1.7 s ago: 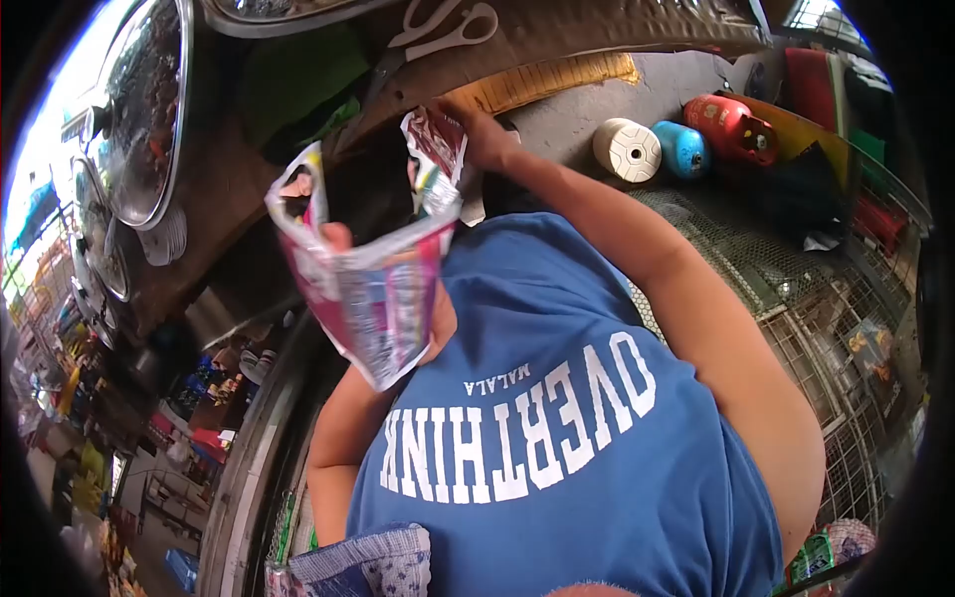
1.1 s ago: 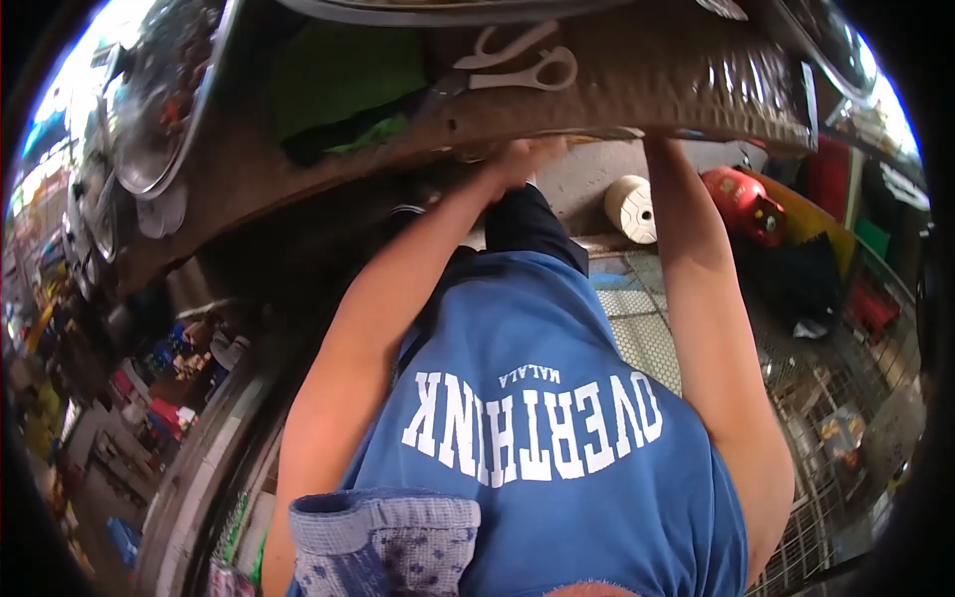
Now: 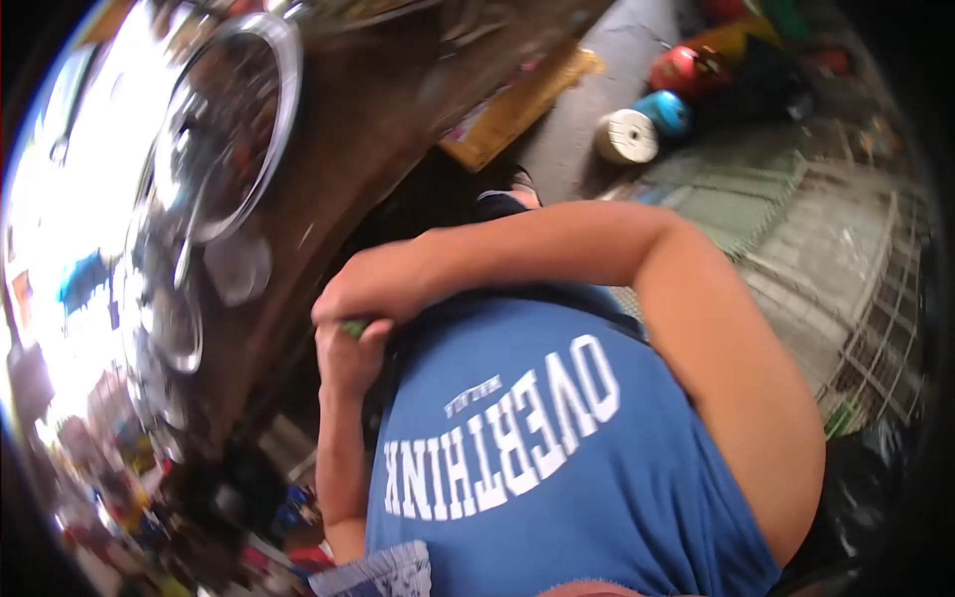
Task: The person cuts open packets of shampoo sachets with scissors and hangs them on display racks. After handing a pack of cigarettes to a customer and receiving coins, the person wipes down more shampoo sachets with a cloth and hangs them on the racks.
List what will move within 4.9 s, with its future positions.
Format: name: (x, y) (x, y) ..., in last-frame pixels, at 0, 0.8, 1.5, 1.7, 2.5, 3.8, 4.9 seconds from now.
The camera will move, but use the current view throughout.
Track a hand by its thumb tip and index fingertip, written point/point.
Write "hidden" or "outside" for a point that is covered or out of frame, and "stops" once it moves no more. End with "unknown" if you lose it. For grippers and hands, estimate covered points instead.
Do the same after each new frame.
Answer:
green and dark purple cloth: (355, 328) (406, 165) hidden hidden hidden hidden hidden
green and gold cigarette pack: hidden hidden hidden hidden (312, 591) (318, 585) (205, 545)
left hand: (394, 319)/(365, 299) (353, 224)/(341, 151) (326, 345)/(315, 334) (358, 364)/(352, 364) (300, 492)/(307, 498) (325, 567)/(333, 571) (213, 530)/(215, 529)
right hand: (371, 328)/(334, 323) (366, 226)/(339, 209) (391, 104)/(379, 88) (346, 146)/(338, 121) (283, 578)/(288, 584) (316, 574)/(322, 580) (211, 536)/(209, 528)

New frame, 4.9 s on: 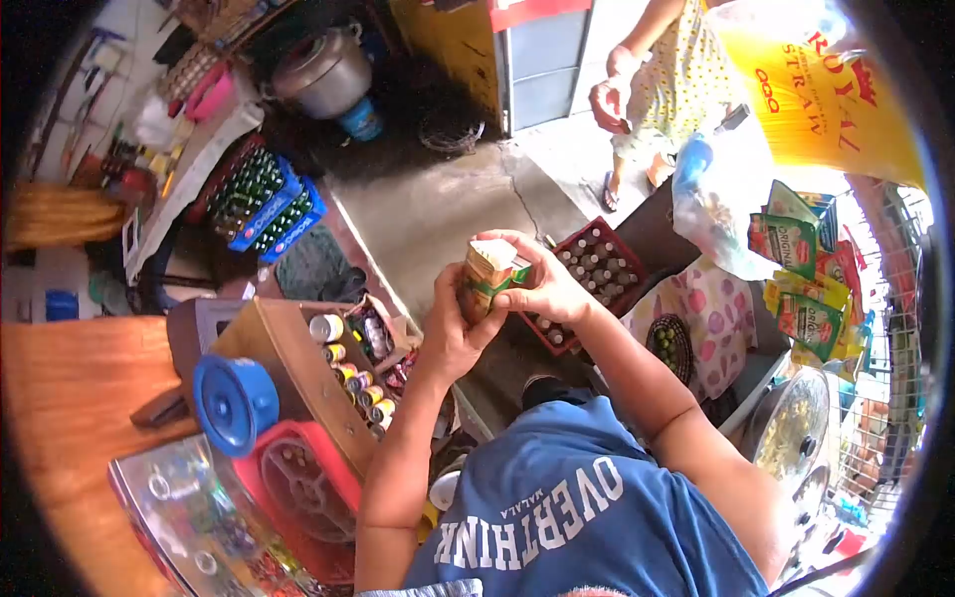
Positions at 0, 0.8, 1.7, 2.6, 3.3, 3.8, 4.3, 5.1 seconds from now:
green and gold cigarette pack: (489, 278) (556, 162) (653, 112) (634, 110) (642, 107) (626, 104) (408, 279) outside
coin: hidden hidden hidden (513, 178) (498, 204) (483, 220) hidden hidden
left hand: (511, 310)/(468, 264) (549, 232)/(508, 157) (507, 105)/(556, 107) (494, 149)/(518, 154) (478, 176)/(501, 181) (462, 192)/(486, 195) (399, 309)/(427, 281) outside
right hand: (498, 300)/(481, 236) (543, 206)/(548, 180) (660, 120)/(635, 100) (651, 117)/(626, 97) (658, 116)/(631, 96) (644, 110)/(623, 92) (466, 294)/(408, 210) outside

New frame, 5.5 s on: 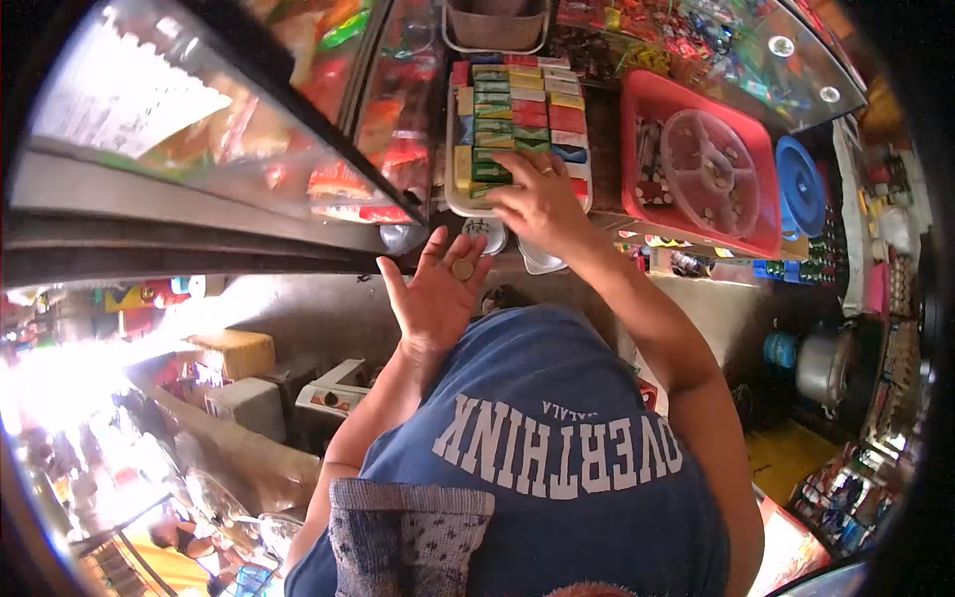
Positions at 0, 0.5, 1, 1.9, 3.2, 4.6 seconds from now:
strip of pink shampoo sachets: hidden hidden (198, 378) (198, 378) (175, 358) (165, 357)
green and dark purple cloth: hidden hidden hidden hidden (158, 408) (177, 320)
left hand: (379, 254)/(445, 231) (690, 288)/(686, 231) outside (103, 461)/(87, 446) (167, 365)/(170, 364) (129, 362)/(135, 362)
right hand: (501, 198)/(490, 183) (705, 185)/(705, 169) (604, 178)/(597, 167) (190, 327)/(194, 328) (147, 314)/(150, 314) (160, 321)/(169, 323)

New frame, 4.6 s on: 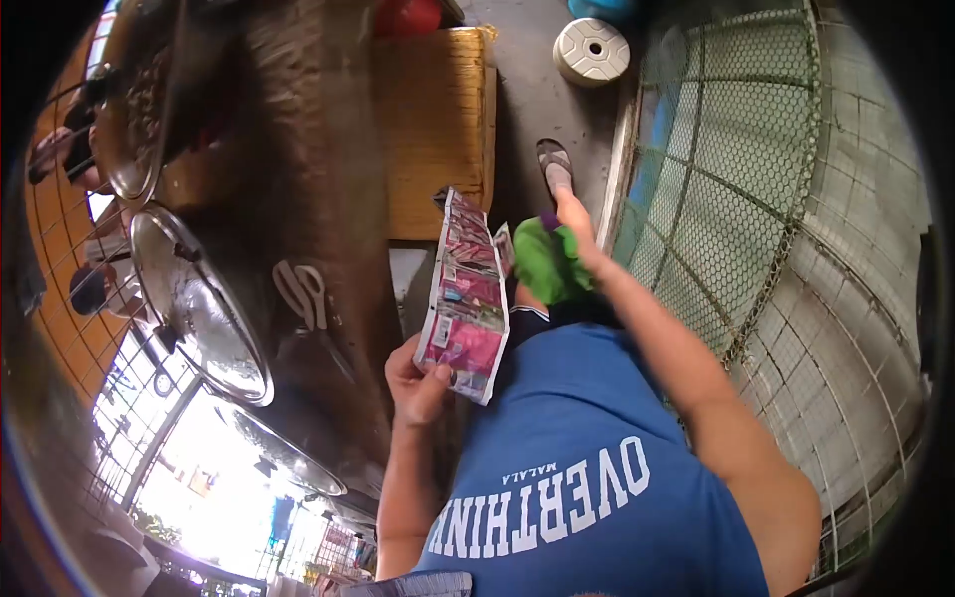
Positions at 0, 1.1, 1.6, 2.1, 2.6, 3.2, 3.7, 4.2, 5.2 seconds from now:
strip of pink shampoo sachets: (466, 296) (459, 216) (425, 196) (463, 180) (442, 198) (436, 205) (442, 184) (440, 187) (435, 219)
green and dark purple cloth: (549, 258) (428, 247) (442, 200) (542, 167) (450, 139) (427, 144) (411, 64) (434, 46) (447, 85)
left hand: (446, 367)/(447, 335) (458, 302)/(438, 292) (433, 278)/(408, 256) (421, 276)/(417, 249) (412, 289)/(399, 264) (441, 293)/(439, 275) (443, 277)/(430, 250) (432, 288)/(430, 265) (449, 261)/(452, 258)
right hand: (559, 197)/(548, 192) (460, 203)/(454, 213) (399, 159)/(385, 168) (543, 152)/(534, 143) (449, 158)/(438, 146) (438, 158)/(425, 151) (409, 74)/(399, 68) (451, 45)/(449, 41) (454, 66)/(451, 51)

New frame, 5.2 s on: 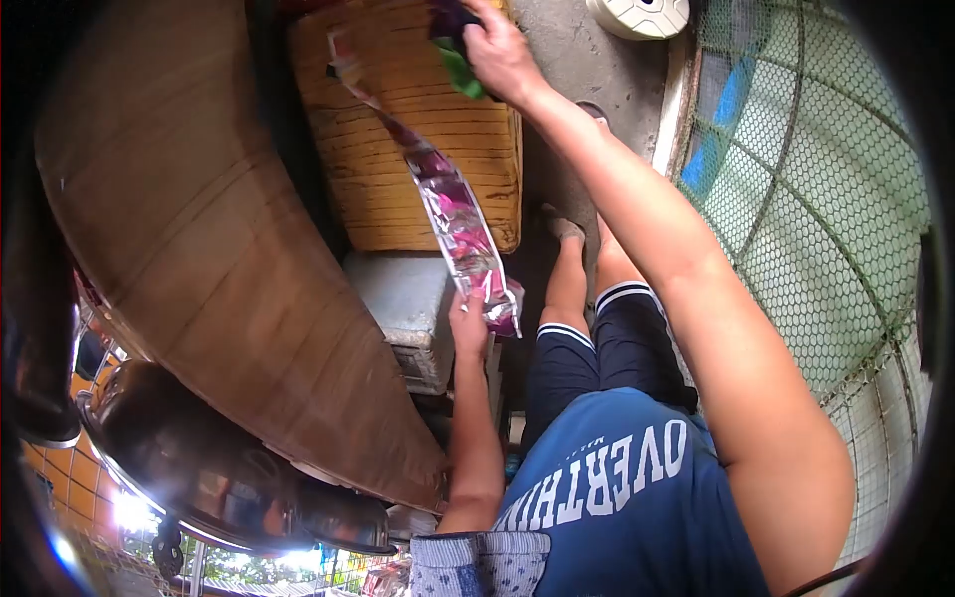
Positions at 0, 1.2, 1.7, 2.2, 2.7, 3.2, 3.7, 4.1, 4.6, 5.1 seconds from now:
strip of pink shampoo sachets: (452, 216) (418, 167) (428, 204) (442, 218) (490, 246) (604, 230) (455, 239) (451, 164) (458, 194) (467, 215)
green and dark purple cloth: (460, 49) (434, 209) (365, 19) (370, 19) (619, 340) (720, 343) (417, 175) (482, 119) (421, 108) (455, 160)
left hand: (476, 290)/(479, 283) (459, 279)/(462, 281) (462, 294)/(465, 294) (477, 306)/(482, 308) (518, 300)/(521, 268) (611, 189)/(614, 189) (452, 270)/(462, 267) (450, 239)/(456, 241) (466, 273)/(471, 282) (472, 296)/(476, 305)
right hand: (471, 20)/outside (447, 227)/(436, 220) (360, 17)/(353, 10) (365, 23)/(356, 13) (597, 332)/(564, 272) (748, 350)/(700, 311) (419, 186)/(411, 162) (484, 134)/(484, 106) (423, 121)/(401, 120) (460, 185)/(443, 180)

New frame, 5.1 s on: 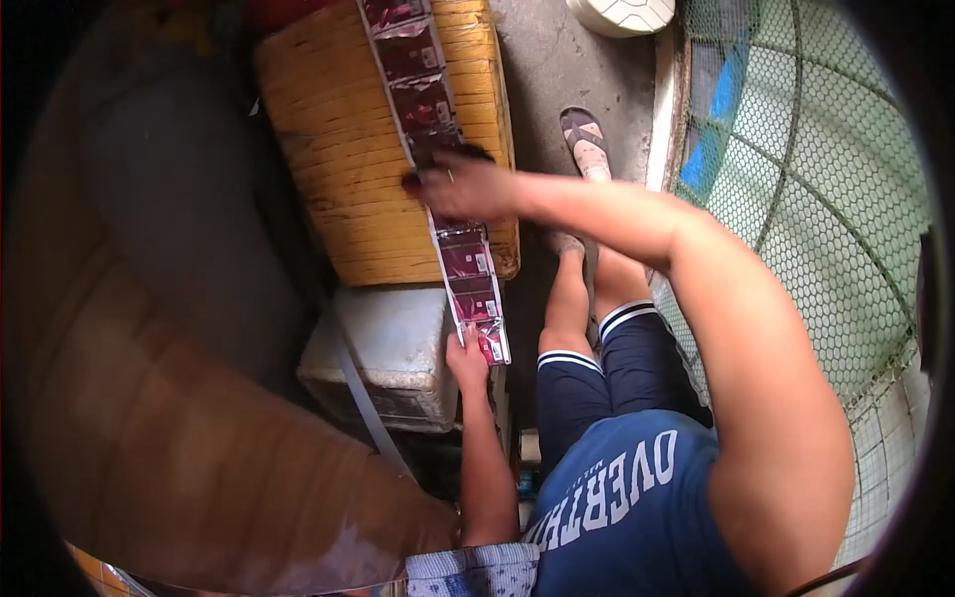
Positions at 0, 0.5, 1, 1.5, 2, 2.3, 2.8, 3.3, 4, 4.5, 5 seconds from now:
strip of pink shampoo sachets: (460, 236) (442, 207) (456, 240) (432, 296) (475, 183) (379, 163) (433, 122) (430, 118) (443, 137) (449, 152) (451, 184)
green and dark purple cloth: (443, 176) (380, 6) (455, 155) (354, 113) (458, 40) outside (450, 223) (448, 218) (389, 75) (400, 87) (406, 94)
left hand: (471, 325)/(475, 333) (473, 340)/(479, 346) (497, 402)/(485, 389) (518, 429)/(476, 407) (478, 320)/(472, 315) (420, 324)/(412, 311) (464, 273)/(456, 274) (482, 286)/(473, 288) (477, 255)/(463, 264) (467, 214)/(464, 210) (474, 283)/(476, 276)
right hand: (450, 203)/(431, 200) (372, 3)/(347, 1) (434, 187)/(395, 179) (362, 113)/(343, 110) (449, 42)/(435, 28) outside (472, 262)/(450, 255) (461, 260)/(439, 246) (423, 95)/(387, 83) (416, 111)/(387, 102) (440, 103)/(411, 93)

